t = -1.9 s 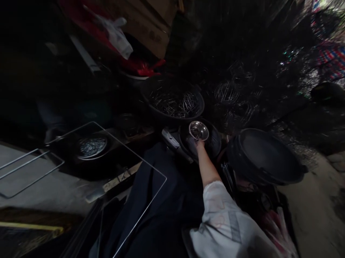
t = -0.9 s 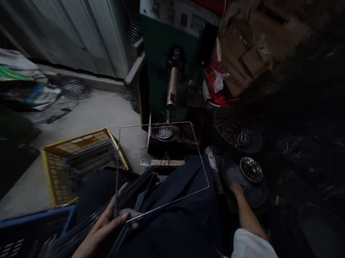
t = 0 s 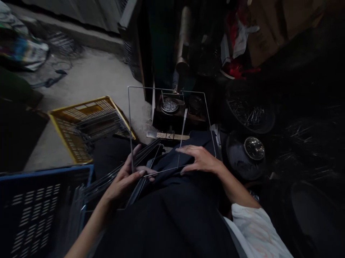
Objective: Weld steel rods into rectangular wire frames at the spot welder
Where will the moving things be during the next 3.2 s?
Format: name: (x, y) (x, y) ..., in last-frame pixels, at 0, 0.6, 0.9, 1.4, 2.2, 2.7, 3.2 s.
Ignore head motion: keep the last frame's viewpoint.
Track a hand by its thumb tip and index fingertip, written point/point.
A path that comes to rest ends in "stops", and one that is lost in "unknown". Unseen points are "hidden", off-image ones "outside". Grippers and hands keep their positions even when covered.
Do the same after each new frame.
rectangular wire frame: (171, 130) (172, 131) (173, 131) (176, 123) (176, 122) (173, 87) (169, 66)
straight steel rod: (182, 136) (175, 127) (178, 124) (179, 115) (180, 116) (177, 93) (172, 69)
left hand: (146, 170)/(137, 148) (143, 166)/(137, 147) (143, 165)/(136, 147) (147, 154)/(142, 137) (148, 150)/(142, 134) (148, 114)/(142, 98) (145, 91)/(140, 75)
right hand: (181, 174)/(173, 148) (183, 167)/(174, 146) (184, 167)/(176, 146) (186, 158)/(178, 136) (187, 154)/(179, 133) (180, 120)/(179, 102) (182, 96)/(183, 85)

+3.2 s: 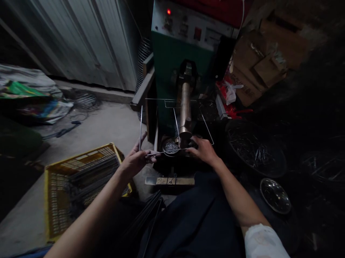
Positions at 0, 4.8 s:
rectangular wire frame: (174, 125) (180, 184)
left hand: (150, 153)/(147, 135) (161, 198)/(159, 195)
right hand: (186, 150)/(187, 138) (240, 181)/(237, 178)

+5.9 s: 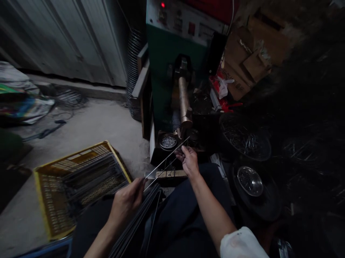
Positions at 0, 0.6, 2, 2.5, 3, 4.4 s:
rectangular wire frame: (164, 162) (163, 159) hidden hidden hidden (181, 144)
left hand: (146, 183)/(149, 183) (143, 181)/(146, 177) unknown
right hand: (181, 146)/(183, 148) (181, 141)/(182, 144) (244, 171)/(243, 170) (242, 178)/(242, 177) (251, 181)/(249, 177) (181, 145)/(180, 147)

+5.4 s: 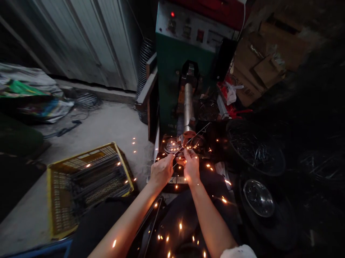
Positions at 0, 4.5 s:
left hand: (171, 159)/(173, 160) (138, 241)/(134, 249)
right hand: (185, 149)/(184, 152) (254, 192)/(248, 186)

